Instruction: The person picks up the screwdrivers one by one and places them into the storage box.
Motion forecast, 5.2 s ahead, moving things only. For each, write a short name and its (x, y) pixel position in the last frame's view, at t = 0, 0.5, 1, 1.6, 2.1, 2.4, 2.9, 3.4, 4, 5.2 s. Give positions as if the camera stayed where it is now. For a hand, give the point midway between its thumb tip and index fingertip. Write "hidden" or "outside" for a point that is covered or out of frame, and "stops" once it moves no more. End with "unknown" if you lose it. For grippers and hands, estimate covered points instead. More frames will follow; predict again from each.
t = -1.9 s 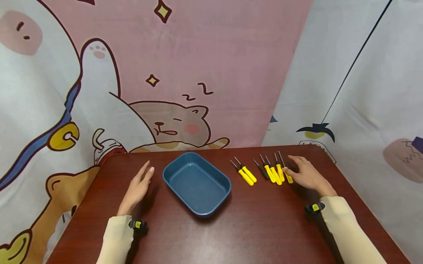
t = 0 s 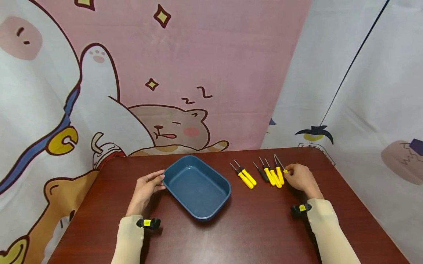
long thin screwdriver with yellow handle: (285, 172) (285, 170) (285, 169) (282, 164) (276, 163) (272, 163) (263, 166) (256, 166) (246, 166) (223, 167)
right hand: (291, 173) (290, 172) (291, 169) (288, 164) (282, 163) (277, 164) (269, 167) (262, 167) (251, 168) (227, 169)

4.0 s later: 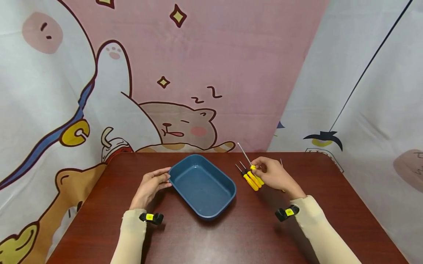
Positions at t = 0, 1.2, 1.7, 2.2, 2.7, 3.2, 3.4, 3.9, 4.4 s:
long thin screwdriver with yellow handle: (252, 167) (229, 167) (221, 171) (210, 176) (201, 182) (195, 188) (193, 190) (192, 195) (190, 198)
right hand: (258, 169) (233, 169) (226, 174) (214, 178) (206, 184) (204, 188) (201, 189) (198, 198) (196, 198)

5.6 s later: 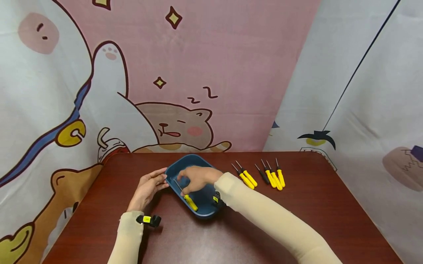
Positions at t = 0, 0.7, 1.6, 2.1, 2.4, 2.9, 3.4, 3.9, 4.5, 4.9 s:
right hand: (183, 187) (190, 180) (224, 159) (249, 152) (262, 151) (277, 156) (283, 167) (283, 171) (284, 170) (285, 165)

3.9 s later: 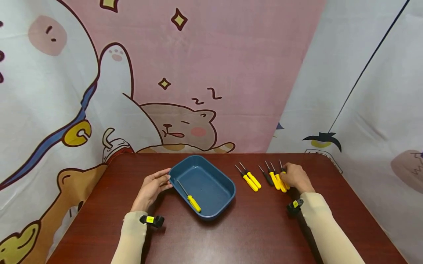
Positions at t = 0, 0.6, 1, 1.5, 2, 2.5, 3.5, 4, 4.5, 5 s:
yellow screwdriver with black collar: (284, 175) (284, 174) (286, 171) (283, 167) (277, 162) (269, 158) (249, 158) (234, 162) (224, 165) (215, 168)
right hand: (288, 173) (288, 172) (289, 166) (286, 162) (281, 158) (272, 155) (251, 155) (235, 160) (224, 163) (215, 166)

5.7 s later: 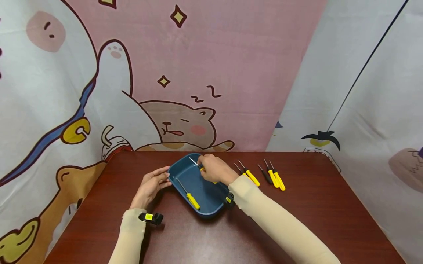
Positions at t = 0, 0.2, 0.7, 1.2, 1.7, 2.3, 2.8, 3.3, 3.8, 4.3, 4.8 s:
yellow screwdriver with black collar: (204, 170) (201, 172) (197, 177) (194, 181) (192, 185) (190, 189) stops
right hand: (204, 169) (201, 170) (196, 174) (193, 178) (192, 184) (191, 189) (190, 189) (188, 188) (186, 184) (184, 183) (189, 177)

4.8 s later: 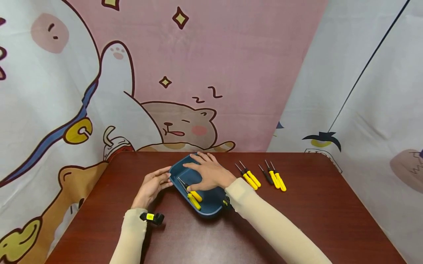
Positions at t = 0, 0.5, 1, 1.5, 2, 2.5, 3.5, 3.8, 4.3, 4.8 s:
right hand: (190, 177) (198, 172) (212, 164) unknown

